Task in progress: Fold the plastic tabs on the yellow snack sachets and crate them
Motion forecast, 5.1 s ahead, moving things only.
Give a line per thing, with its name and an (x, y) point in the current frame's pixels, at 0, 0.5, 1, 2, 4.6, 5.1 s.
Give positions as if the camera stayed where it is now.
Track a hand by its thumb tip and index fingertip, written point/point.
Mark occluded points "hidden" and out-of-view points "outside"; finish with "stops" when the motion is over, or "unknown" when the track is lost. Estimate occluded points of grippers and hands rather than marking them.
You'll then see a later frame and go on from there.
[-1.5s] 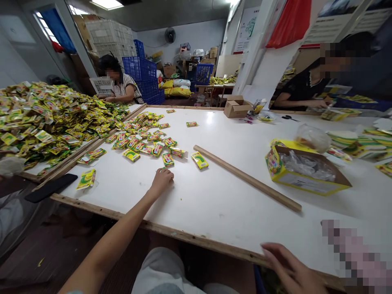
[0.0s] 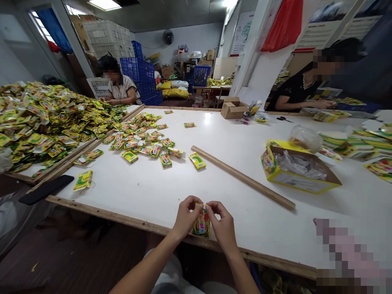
yellow-green snack sachet: (202, 222) (248, 245) hidden hidden hidden hidden
yellow-green snack sachet: (165, 161) (165, 161) (169, 162) (206, 220) hidden hidden
yellow-green snack sachet: (129, 157) (129, 157) (129, 157) (129, 157) (128, 154) (179, 198)
left hand: (202, 204)/(203, 205) (190, 192)/(190, 186) (170, 169)/(170, 166) (206, 213)/(206, 201) (146, 162)/(140, 156) (177, 200)/(175, 196)
right hand: (207, 206)/(207, 207) (252, 230)/(252, 226) (247, 239)/(248, 231) (210, 215)/(210, 207) unknown

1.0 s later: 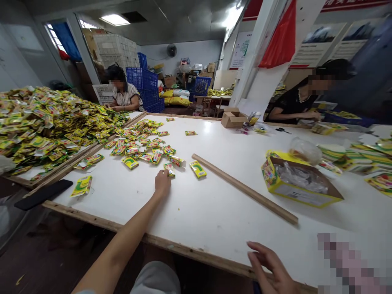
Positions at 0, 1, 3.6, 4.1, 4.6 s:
yellow-green snack sachet: (170, 170) (208, 233) hidden hidden hidden
yellow-green snack sachet: (130, 163) (130, 163) (129, 160) (180, 208) (201, 231)
left hand: (170, 177)/(170, 174) (207, 225)/(207, 212) (146, 169)/(141, 162) (177, 210)/(175, 205) (199, 225)/(197, 215)
right hand: (250, 254)/(250, 245) (211, 227)/(210, 218) unknown

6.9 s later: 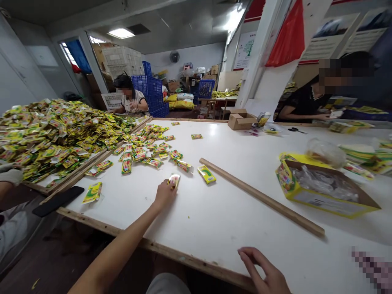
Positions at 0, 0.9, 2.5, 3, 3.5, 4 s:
long wooden stick: (261, 196) (261, 196) (261, 196) (264, 196) (216, 156) (197, 139)
yellow-green snack sachet: (174, 182) (214, 246) hidden hidden hidden hidden
left hand: (175, 189)/(175, 187) (213, 235)/(210, 229) (198, 231)/(200, 229) (163, 213)/(165, 211) (147, 192)/(145, 190) (135, 178)/(128, 178)
right hand: (241, 254)/(241, 254) (221, 230)/(218, 231) unknown

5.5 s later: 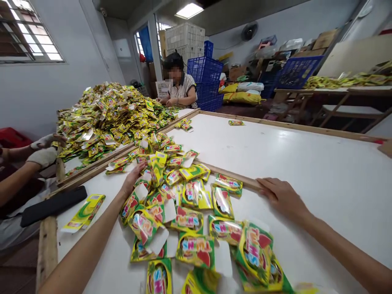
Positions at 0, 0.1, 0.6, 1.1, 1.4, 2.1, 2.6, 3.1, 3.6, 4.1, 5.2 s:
long wooden stick: (236, 177) (250, 195) outside hidden hidden hidden hidden hidden hidden hidden hidden
yellow-green snack sachet: (197, 250) (197, 250) (197, 250) (197, 250) (197, 250) (197, 250) (197, 250) (197, 250) (197, 250) (197, 250) outside
bunch of yellow-green snack sachets: (187, 208) (193, 228) outside hidden hidden hidden hidden hidden hidden hidden hidden
left hand: (140, 167)/(145, 164) (149, 176)/(153, 171) (205, 241)/(206, 217) outside unknown
right hand: (262, 189)/(255, 183) (284, 209)/(275, 200) unknown

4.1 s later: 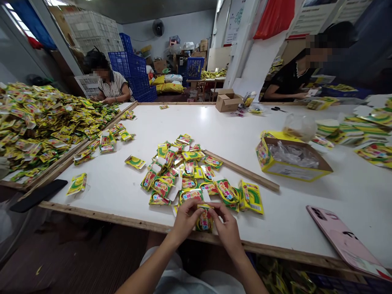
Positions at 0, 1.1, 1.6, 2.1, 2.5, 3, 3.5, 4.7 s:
yellow-green snack sachet: (192, 195) (207, 205) (209, 219) (209, 219) (209, 218) (209, 218) (208, 219) hidden
left hand: (204, 206)/(206, 204) (208, 213)/(200, 195) (206, 208)/(209, 204) (208, 206)/(210, 203) (207, 202)/(211, 201) (206, 204)/(209, 201) (208, 201)/(209, 205) (163, 194)/(170, 183)
right hand: (210, 207)/(208, 205) (212, 211)/(217, 206) (215, 208)/(213, 205) (213, 206)/(211, 203) (212, 201)/(211, 203) (214, 202)/(213, 204) (214, 206)/(213, 204) (273, 239)/(270, 229)

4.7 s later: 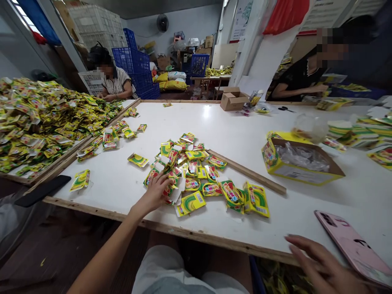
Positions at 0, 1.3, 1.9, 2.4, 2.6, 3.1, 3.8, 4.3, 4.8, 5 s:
yellow-green snack sachet: (168, 190) (206, 222) (214, 225) hidden hidden hidden hidden hidden hidden hidden
yellow-green snack sachet: (191, 203) (191, 203) (191, 203) (203, 210) (205, 214) (209, 222) (212, 225) (212, 223) (217, 224) (295, 275)
left hand: (166, 194)/(174, 183) (206, 209)/(207, 207) (200, 211)/(203, 204) (199, 219)/(202, 207) (205, 215)/(204, 202) (209, 210)/(207, 208) (213, 211)/(215, 209) (214, 204)/(214, 205) (211, 215)/(212, 204) (208, 211)/(209, 206)
right hand: (282, 246)/(278, 235) (211, 210)/(209, 208) (227, 217)/(223, 215) (230, 233)/(226, 220) (208, 218)/(205, 206) (214, 216)/(216, 206) (218, 212)/(214, 210) (215, 204)/(214, 205) (228, 216)/(224, 214) (274, 241)/(272, 237)

